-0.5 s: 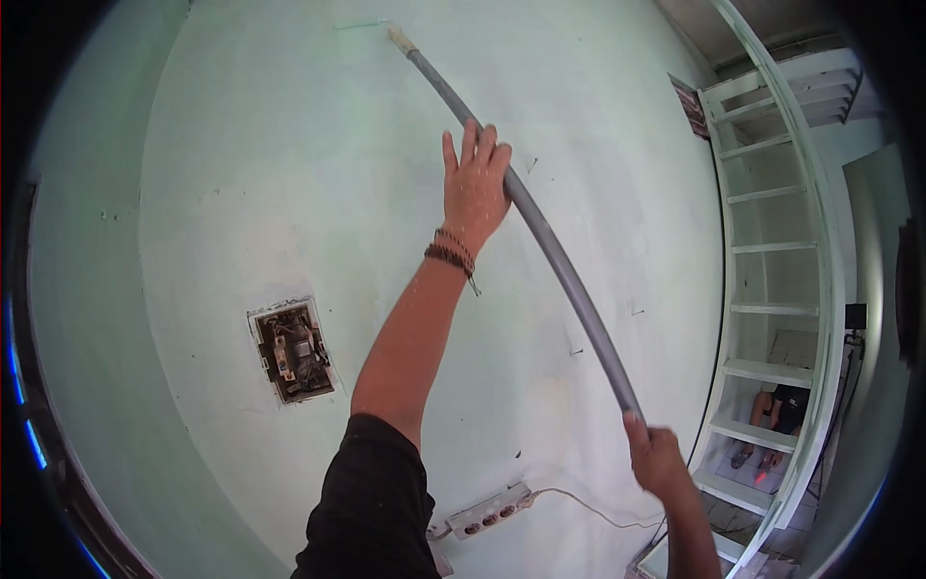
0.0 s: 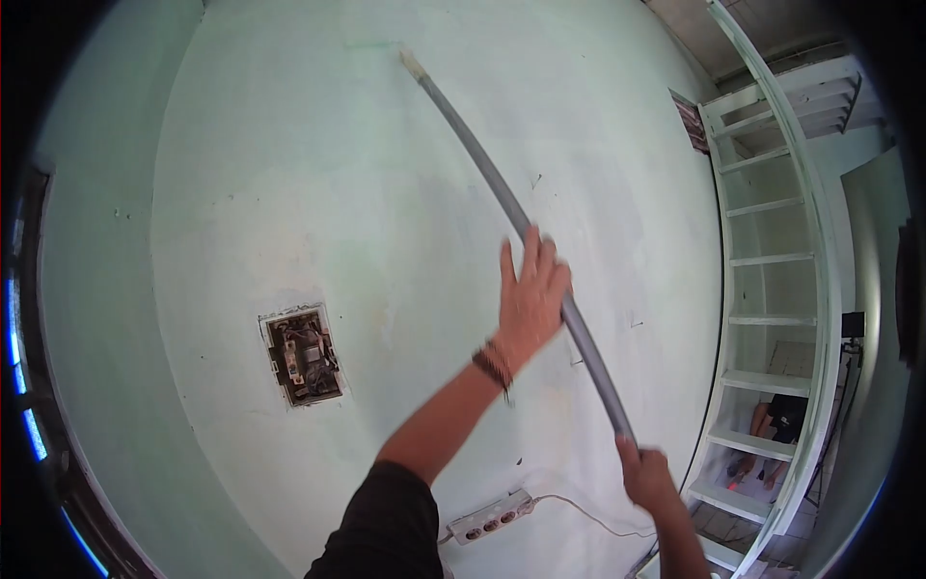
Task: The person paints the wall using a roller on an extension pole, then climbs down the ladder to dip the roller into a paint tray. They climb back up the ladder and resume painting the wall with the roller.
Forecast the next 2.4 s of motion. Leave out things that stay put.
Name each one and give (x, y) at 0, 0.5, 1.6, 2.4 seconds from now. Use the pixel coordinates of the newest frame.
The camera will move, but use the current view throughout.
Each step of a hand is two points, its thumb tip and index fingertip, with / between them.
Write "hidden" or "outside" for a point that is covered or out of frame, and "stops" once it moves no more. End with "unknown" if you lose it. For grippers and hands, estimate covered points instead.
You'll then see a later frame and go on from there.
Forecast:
paint roller on gray extension pole: (519, 221) (497, 156) (482, 108) (483, 180)
left hand: (564, 279)/(558, 276) (528, 220)/(533, 185) (475, 268)/(461, 249) (541, 338)/(518, 322)
right hand: (620, 440)/(629, 472) (584, 316)/(604, 373) (587, 238)/(618, 306) (592, 381)/(605, 424)

